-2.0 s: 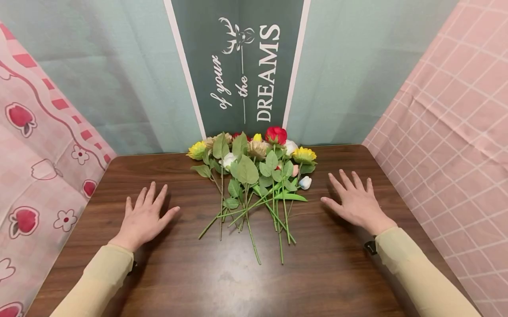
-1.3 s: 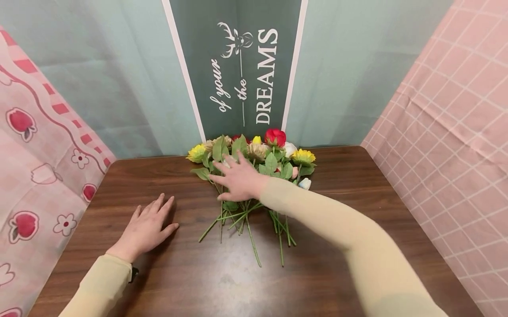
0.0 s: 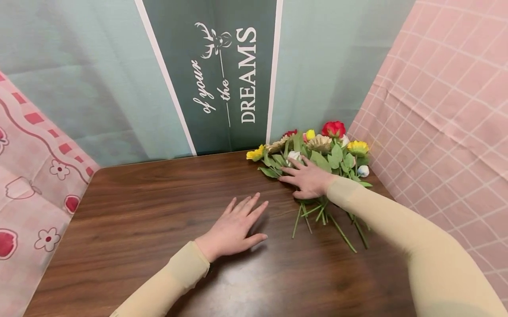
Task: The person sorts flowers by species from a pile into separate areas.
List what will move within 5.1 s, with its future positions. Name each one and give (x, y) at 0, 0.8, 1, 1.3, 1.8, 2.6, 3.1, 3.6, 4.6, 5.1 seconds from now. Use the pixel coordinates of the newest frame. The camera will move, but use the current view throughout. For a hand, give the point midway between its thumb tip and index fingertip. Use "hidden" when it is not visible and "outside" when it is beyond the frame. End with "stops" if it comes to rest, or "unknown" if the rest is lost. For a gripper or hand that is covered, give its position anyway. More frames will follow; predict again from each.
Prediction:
white rose: hidden hidden hidden (359, 184) (362, 182) (363, 161) (260, 166) (237, 168) (142, 196) (110, 205)
right hand: (291, 187) (345, 161) (364, 173) (368, 185) (369, 185) (370, 177) (272, 190) (248, 208) (228, 210) (209, 213)

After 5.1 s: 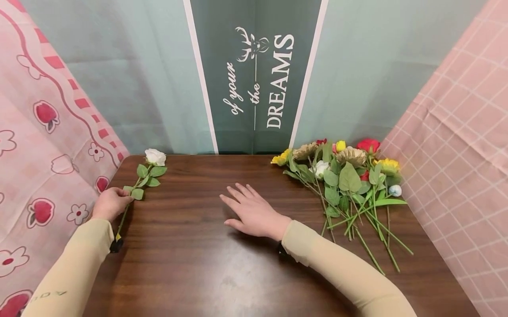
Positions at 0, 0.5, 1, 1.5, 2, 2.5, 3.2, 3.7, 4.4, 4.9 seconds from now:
beige sunflower: (318, 188) (318, 188) (318, 188) (318, 188) (318, 188) (319, 189) (290, 178) (262, 179) (207, 185) (195, 191)
left hand: (129, 200) (138, 183) (232, 194) (288, 223) (319, 243) (315, 235) (281, 191) (269, 187) (211, 192) (198, 195)
right hand: (226, 211) (255, 203) (313, 190) (338, 203) (335, 215) (330, 212) (295, 209) (265, 210) (251, 204) (239, 208)

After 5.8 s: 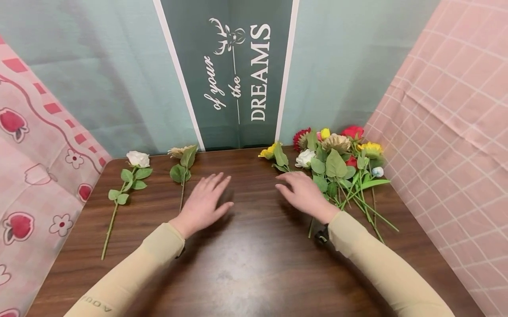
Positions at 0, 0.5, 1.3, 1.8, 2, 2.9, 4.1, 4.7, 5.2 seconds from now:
red rose: (360, 174) (360, 174) (360, 174) (362, 178) (362, 178) (363, 161) (245, 162) (161, 166) (102, 195)
left hand: (234, 190) (285, 216) unknown
right hand: (282, 182) (342, 179) (372, 185) (371, 191) (374, 191) (374, 185) (254, 196) (245, 200) (212, 212)

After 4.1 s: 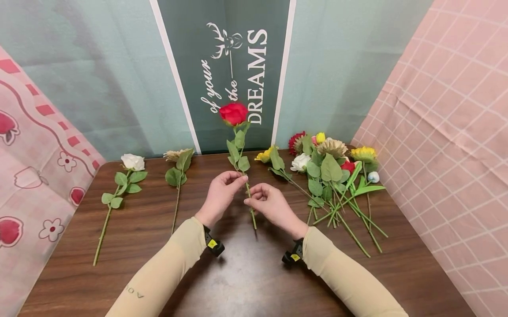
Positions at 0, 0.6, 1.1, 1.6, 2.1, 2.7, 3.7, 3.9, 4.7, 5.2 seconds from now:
red rose: (242, 166) (158, 169) (95, 199) (104, 201) stops
red sunflower: (321, 178) (321, 178) (321, 178) (321, 178) (321, 178) (321, 178) (325, 177) (324, 172) (254, 167) (239, 170)
left hand: (250, 178) (157, 178) (93, 208) (102, 210) (126, 182) (245, 206) (310, 241) (306, 235) (259, 179) (245, 181)
right hand: (251, 199) (242, 204) (209, 215) unknown

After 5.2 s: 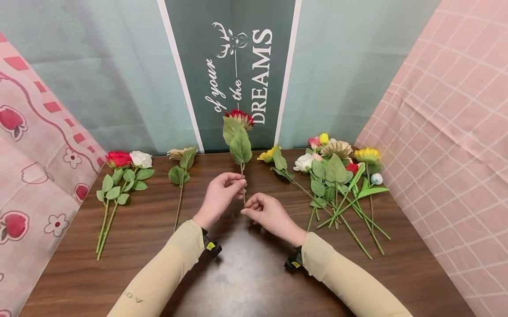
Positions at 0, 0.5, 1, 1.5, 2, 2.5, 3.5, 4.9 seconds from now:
red sunflower: (242, 169) (196, 186) stops
yellow sunflower: (296, 182) (296, 182) (296, 182) (296, 182) (296, 182) (296, 182) (300, 189) (229, 171)
left hand: (248, 180) (199, 191) (198, 198) (222, 191) (269, 217) (305, 241) (303, 240) (238, 177)
right hand: (249, 210) (253, 204) (251, 208) (277, 198) (324, 187) (333, 203) (326, 218) (242, 222)

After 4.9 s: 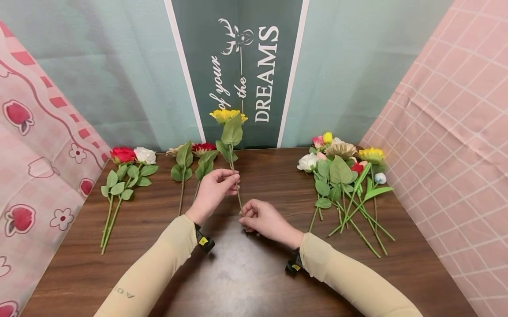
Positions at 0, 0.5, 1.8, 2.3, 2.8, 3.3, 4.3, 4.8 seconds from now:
yellow sunflower: (233, 169) (192, 169) (186, 182) stops
beige sunflower: (341, 179) (341, 179) (341, 179) (341, 179) (343, 181) (342, 176) (272, 165) (246, 165)
left hand: (242, 175) (199, 175) (242, 181) (299, 219) (322, 240) (314, 233) (268, 199) (246, 203)
right hand: (245, 220) (253, 207) (309, 186) (356, 183) (352, 191) (347, 187) (272, 176) (250, 180)

